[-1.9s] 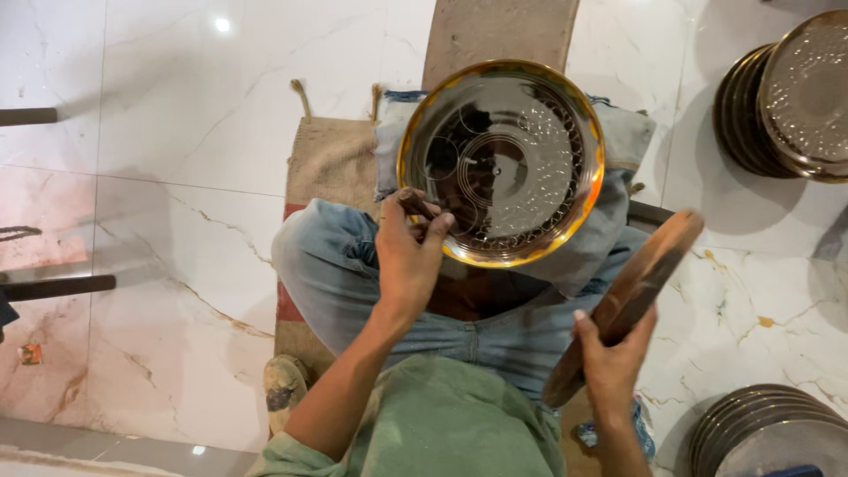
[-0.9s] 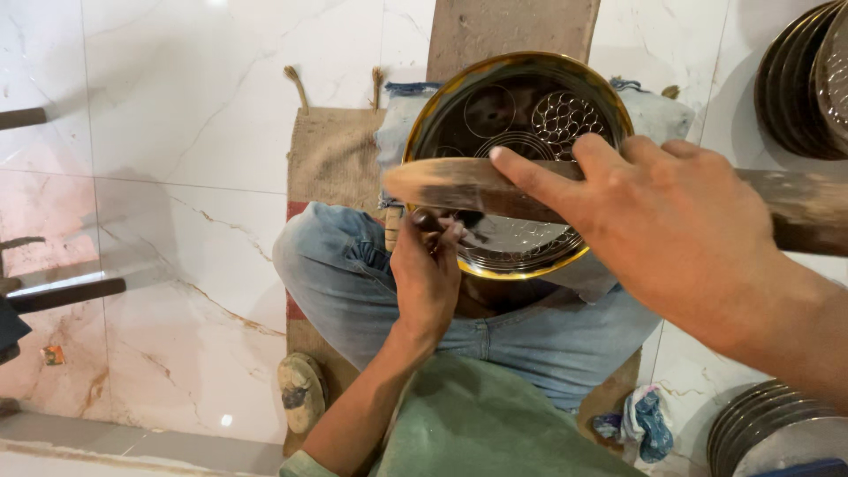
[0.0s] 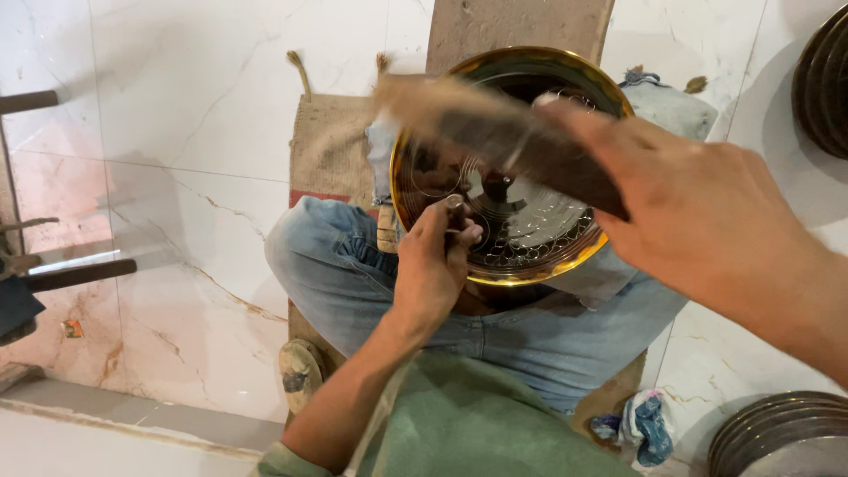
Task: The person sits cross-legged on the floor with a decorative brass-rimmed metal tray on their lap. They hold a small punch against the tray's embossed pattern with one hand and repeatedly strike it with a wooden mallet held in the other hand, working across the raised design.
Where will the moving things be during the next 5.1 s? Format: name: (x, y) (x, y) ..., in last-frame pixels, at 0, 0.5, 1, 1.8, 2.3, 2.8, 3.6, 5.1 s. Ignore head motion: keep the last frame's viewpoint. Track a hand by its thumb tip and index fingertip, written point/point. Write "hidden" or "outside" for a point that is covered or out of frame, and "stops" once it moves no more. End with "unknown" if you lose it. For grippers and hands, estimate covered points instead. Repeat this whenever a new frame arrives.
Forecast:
long wooden mallet: (583, 172) (661, 291) (678, 237) (633, 225) (471, 194) (642, 203) (683, 217) (706, 180)
small metal punch: (456, 213) (531, 231) (484, 206) (440, 258) (432, 246) (446, 249) (491, 219) (484, 209)
left hand: (473, 229)/(463, 202) (510, 252)/(538, 221) (494, 232)/(488, 191) (464, 249)/(443, 229) (464, 243)/(440, 239) (469, 240)/(447, 225) (498, 231)/(498, 211) (508, 223)/(486, 196)
right hand: (620, 212)/(547, 107) (617, 311)/(675, 261) (637, 265)/(697, 186) (556, 238)/(451, 192) (513, 209)/(431, 134) (555, 224)/(453, 181) (697, 239)/(610, 164) (628, 238)/(745, 141)

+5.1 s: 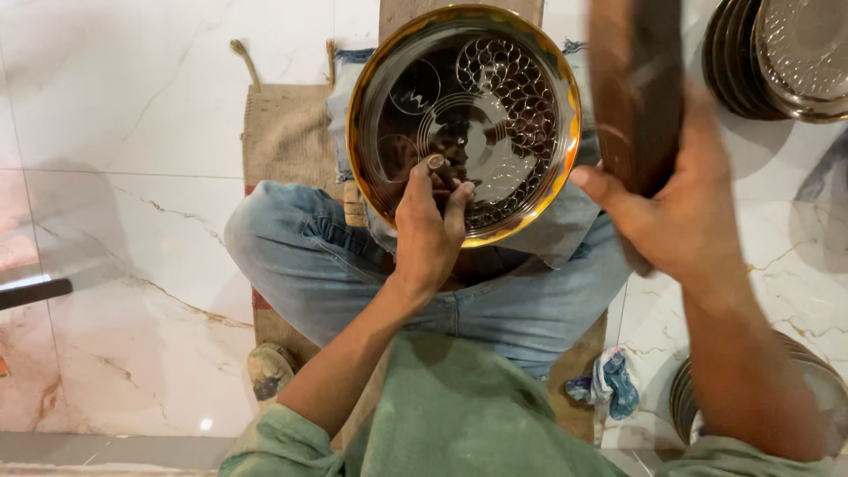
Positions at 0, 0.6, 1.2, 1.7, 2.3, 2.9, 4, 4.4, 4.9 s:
long wooden mallet: (636, 113) (648, 185) (618, 309) (666, 307) (637, 235) (580, 104) (625, 284) (604, 286) (648, 206)
small metal punch: (444, 175) (482, 170) (530, 226) (541, 213) (482, 144) (442, 175) (538, 186) (539, 209) (496, 163)
left hand: (467, 187)/(444, 162) (493, 194)/(498, 154) (504, 241)/(535, 230) (516, 230)/(560, 209) (491, 174)/(498, 141) (464, 182)/(446, 168) (519, 206)/(559, 172) (516, 219)/(556, 204) (491, 187)/(503, 151)
right hand: (577, 176)/(663, 75) (631, 212)/(629, 115) (574, 307)/(623, 292) (592, 312)/(699, 290) (613, 268)/(660, 190) (580, 180)/(564, 50) (571, 307)/(651, 267) (584, 296)/(640, 263) (641, 237)/(671, 142)

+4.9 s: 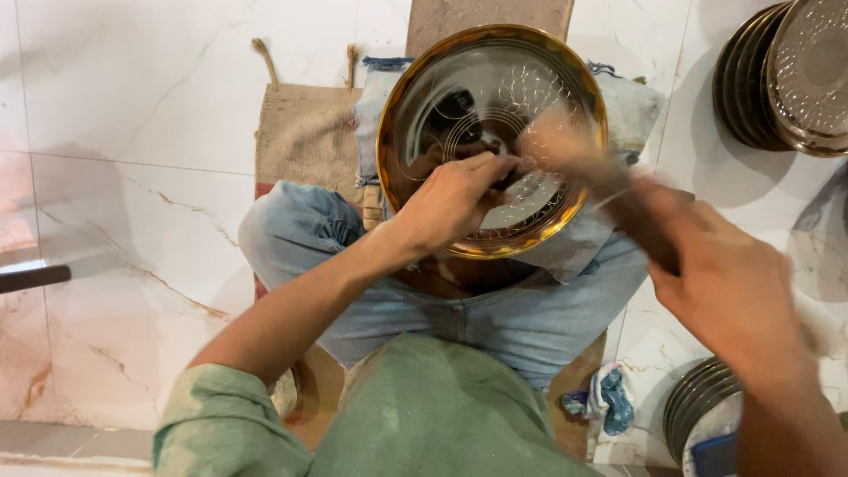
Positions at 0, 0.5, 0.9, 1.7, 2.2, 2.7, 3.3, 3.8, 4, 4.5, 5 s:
long wooden mallet: (656, 225) (678, 102) (648, 170) (631, 294) (656, 237) (641, 161) (665, 170) (651, 262) (687, 241) (657, 138) (669, 102)
small metal punch: (510, 174) (452, 178) (475, 164) (539, 182) (537, 185) (454, 163) (500, 159) (532, 167) (535, 172) (485, 152) (468, 152)
left hand: (504, 197)/(518, 163) (481, 186)/(459, 168) (486, 181)/(478, 158) (516, 201)/(560, 174) (509, 203)/(549, 174) (483, 174)/(460, 157) (504, 182)/(512, 145) (517, 193)/(546, 151) (511, 190)/(549, 160) (494, 176)/(489, 142) (484, 171)/(467, 142)
right hand: (647, 254)/(682, 165) (608, 174)/(667, 62) (631, 184)/(579, 95) (585, 308)/(660, 271) (610, 262)/(678, 212) (644, 189)/(661, 97) (647, 211)/(656, 138) (601, 282)/(687, 242) (611, 254)/(695, 212) (619, 169)/(639, 66) (635, 178)/(665, 80)

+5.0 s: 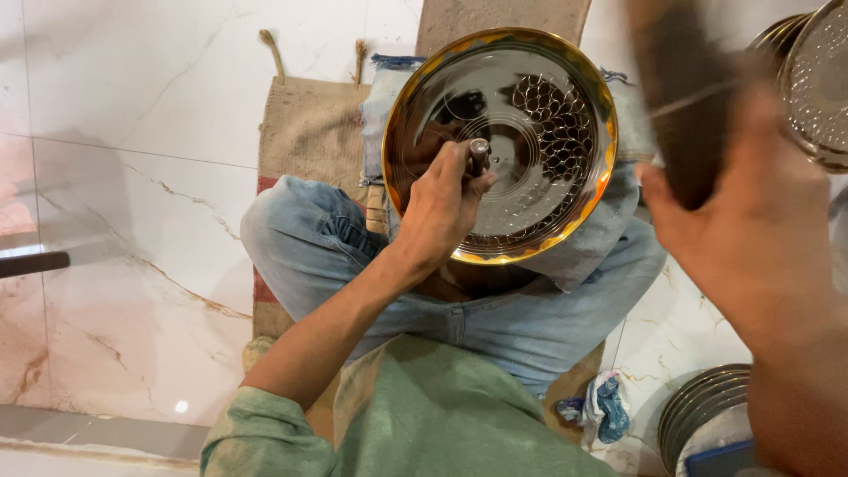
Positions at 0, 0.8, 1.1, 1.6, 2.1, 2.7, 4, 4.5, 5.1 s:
long wooden mallet: (689, 119) (650, 169) (631, 158) (677, 225) (628, 214) (736, 313) (664, 213) (674, 255) (649, 286)
small metal punch: (477, 156) (484, 148) (489, 151) (459, 143) (427, 176) (430, 166) (444, 180) (504, 178) (543, 198)
left hand: (493, 177)/(477, 146) (496, 172)/(484, 142) (498, 177)/(491, 148) (476, 158)/(467, 132) (460, 177)/(443, 160) (463, 187)/(447, 161) (468, 187)/(448, 177) (505, 198)/(519, 169) (516, 213)/(564, 186)
right hand: (649, 193)/(687, 97) (637, 199)/(658, 109) (662, 222)/(624, 127) (663, 239)/(641, 155) (575, 238)/(653, 203) (632, 282)/(754, 266) (599, 206)/(503, 130) (641, 248)/(662, 168) (594, 309)/(678, 282)

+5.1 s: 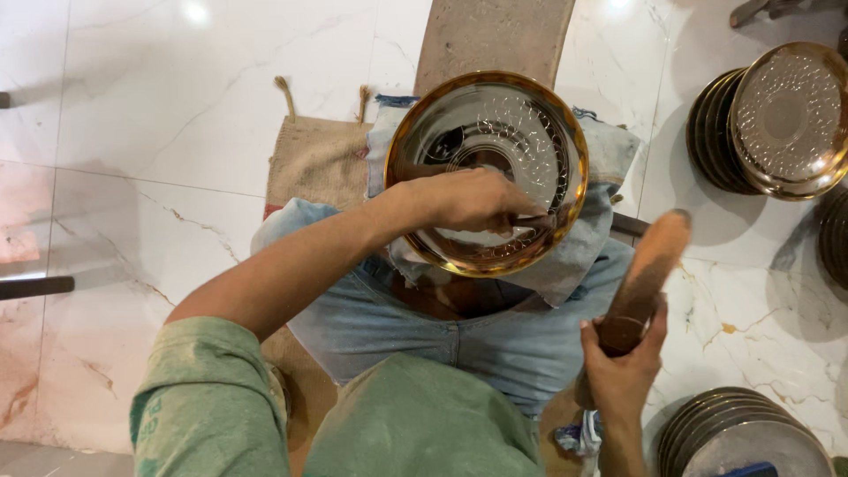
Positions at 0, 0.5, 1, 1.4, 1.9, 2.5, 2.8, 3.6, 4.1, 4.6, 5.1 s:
long wooden mallet: (633, 305) (604, 275) (630, 212) (642, 228) (620, 201) (644, 220) (621, 283) (686, 276) (623, 253) (634, 229) (656, 227)
small metal punch: (530, 221) (526, 215) (459, 198) (442, 205) (435, 207) (492, 193) (522, 211) (523, 217) (499, 206) (443, 219) (443, 211)
left hand: (506, 235)/(548, 210) (508, 231)/(541, 207) (471, 206)/(463, 180) (461, 212)/(448, 203) (462, 206)/(446, 202) (496, 215)/(500, 187) (508, 229)/(533, 205) (503, 238)/(535, 210) (498, 226)/(507, 197) (460, 218)/(445, 216) (465, 218)/(445, 201)
right hand: (584, 328)/(660, 301) (588, 302)/(634, 252) (624, 217)/(549, 145) (604, 227)/(525, 174) (580, 208)/(503, 131) (641, 257)/(614, 175) (612, 297)/(646, 229) (605, 292)/(686, 249) (605, 271)/(616, 189) (581, 220)/(493, 163) (613, 213)/(538, 159)

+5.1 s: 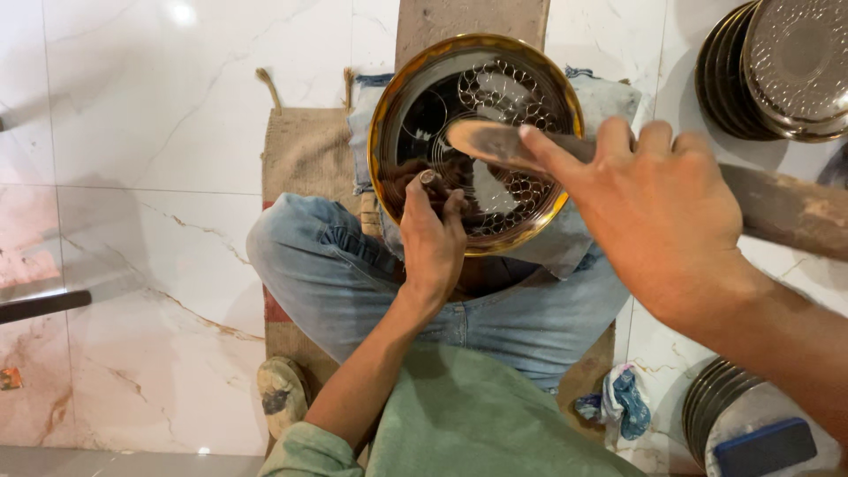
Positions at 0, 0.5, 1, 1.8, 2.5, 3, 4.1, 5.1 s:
long wooden mallet: (656, 183) (633, 172) (653, 231) (622, 285) (599, 251) (572, 140) (531, 114) (660, 214)
small metal punch: (435, 188) (448, 185) (496, 183) (519, 175) (516, 191) (455, 166) (428, 184) (510, 180)
left hand: (458, 194)/(435, 177) (464, 192)/(451, 175) (499, 205)/(509, 172) (507, 202)/(538, 163) (497, 211)/(531, 183) (464, 190)/(458, 159) (454, 183)/(432, 177) (504, 202)/(526, 169)
right hand: (609, 172)/(524, 122) (602, 176)/(509, 124) (632, 241)/(634, 160) (578, 305)/(653, 264) (587, 268)/(647, 210) (619, 200)/(552, 120) (530, 145)/(485, 36) (626, 249)/(661, 194)

